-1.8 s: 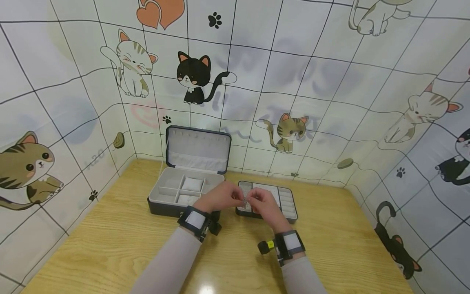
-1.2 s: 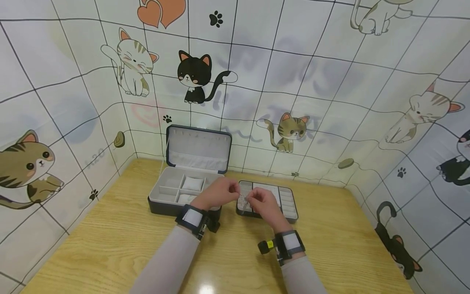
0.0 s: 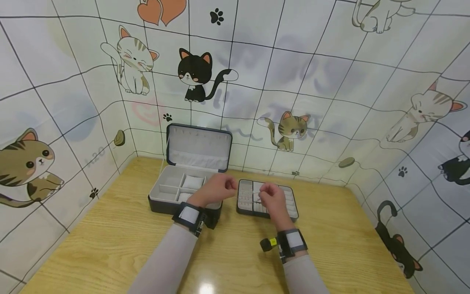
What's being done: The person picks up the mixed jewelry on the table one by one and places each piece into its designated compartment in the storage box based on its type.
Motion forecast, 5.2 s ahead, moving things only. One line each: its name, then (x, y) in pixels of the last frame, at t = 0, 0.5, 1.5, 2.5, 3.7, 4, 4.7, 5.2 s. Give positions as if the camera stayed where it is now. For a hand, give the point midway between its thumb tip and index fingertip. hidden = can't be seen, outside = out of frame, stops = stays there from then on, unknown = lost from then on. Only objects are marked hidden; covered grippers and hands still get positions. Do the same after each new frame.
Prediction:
thin chain necklace: (248, 194) (245, 193) (243, 193) (233, 194) (212, 183) stops
left hand: (237, 191) (236, 188) (240, 181) (234, 177) (216, 167) stops
right hand: (263, 192) (261, 195) (253, 200) (239, 205) (233, 178) (231, 166) (226, 166) (226, 169)

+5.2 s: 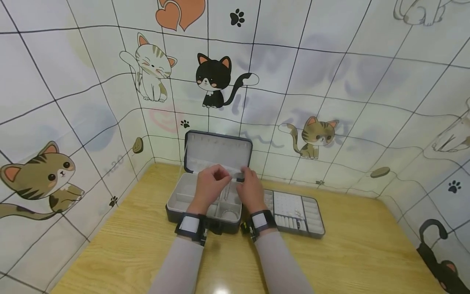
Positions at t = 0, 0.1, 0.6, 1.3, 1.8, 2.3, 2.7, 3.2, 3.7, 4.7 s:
thin chain necklace: (228, 191) (227, 191) (228, 191) (232, 175) (234, 164) (237, 158) stops
left hand: (232, 177) (232, 177) (232, 176) (234, 160) (237, 150) (240, 146) (240, 143) (241, 142) (241, 142) (228, 163)

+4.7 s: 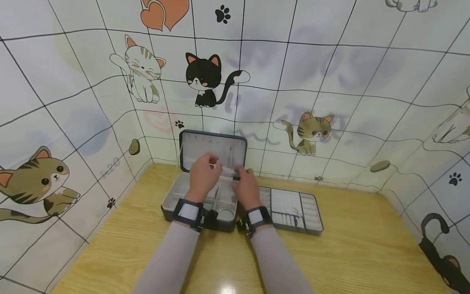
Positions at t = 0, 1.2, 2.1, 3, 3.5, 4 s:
left hand: (222, 162) (225, 171) (224, 174) (256, 195) (273, 216) (272, 222)
right hand: (239, 177) (239, 174) (242, 171) (286, 198) (319, 203) (323, 207)

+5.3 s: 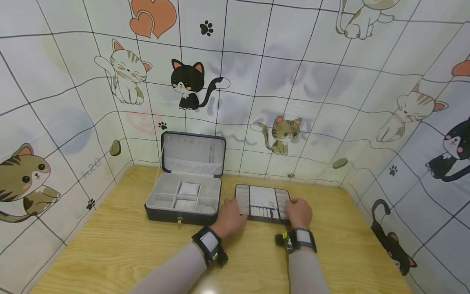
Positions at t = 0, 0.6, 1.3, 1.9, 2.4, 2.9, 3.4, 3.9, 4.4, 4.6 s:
gray divided jewelry tray: (263, 203) (263, 203) (265, 204) (265, 204) (268, 203) (269, 202) (271, 203) (273, 204) (275, 196) (274, 195)
left hand: (244, 211) (244, 212) (243, 213) (243, 210) (245, 207) (244, 204) (246, 206) (248, 207) (248, 200) (246, 198)
right hand: (294, 203) (295, 203) (297, 203) (297, 203) (299, 205) (297, 208) (304, 213) (306, 210) (308, 203) (305, 201)

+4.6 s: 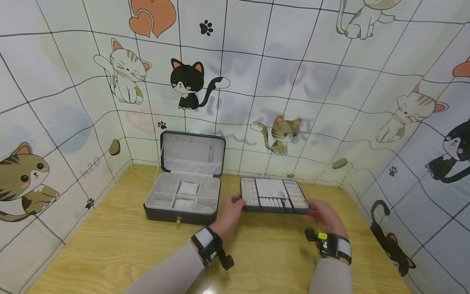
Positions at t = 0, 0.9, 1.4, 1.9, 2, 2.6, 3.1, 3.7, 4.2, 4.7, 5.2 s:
gray divided jewelry tray: (273, 195) (260, 188) (251, 183) (240, 184) (238, 185) (230, 184) (225, 184) (216, 184) (208, 183) (203, 183) (200, 183)
left hand: (245, 198) (232, 190) (223, 184) (211, 188) (209, 188) (200, 185) (194, 186) (185, 187) (177, 184) (171, 182) (168, 183)
right hand: (305, 201) (293, 197) (286, 192) (273, 194) (270, 195) (266, 195) (260, 194) (249, 193) (241, 192) (236, 192) (234, 192)

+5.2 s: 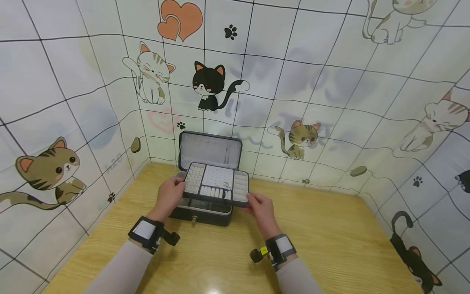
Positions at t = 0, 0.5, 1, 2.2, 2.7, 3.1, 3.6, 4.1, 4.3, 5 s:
gray divided jewelry tray: (217, 184) (212, 185) (209, 184) (206, 187) (205, 187) stops
left hand: (185, 182) (182, 182) (178, 181) (176, 187) (173, 187) (170, 187) stops
right hand: (249, 194) (246, 195) (242, 196) (239, 197) (237, 199) stops

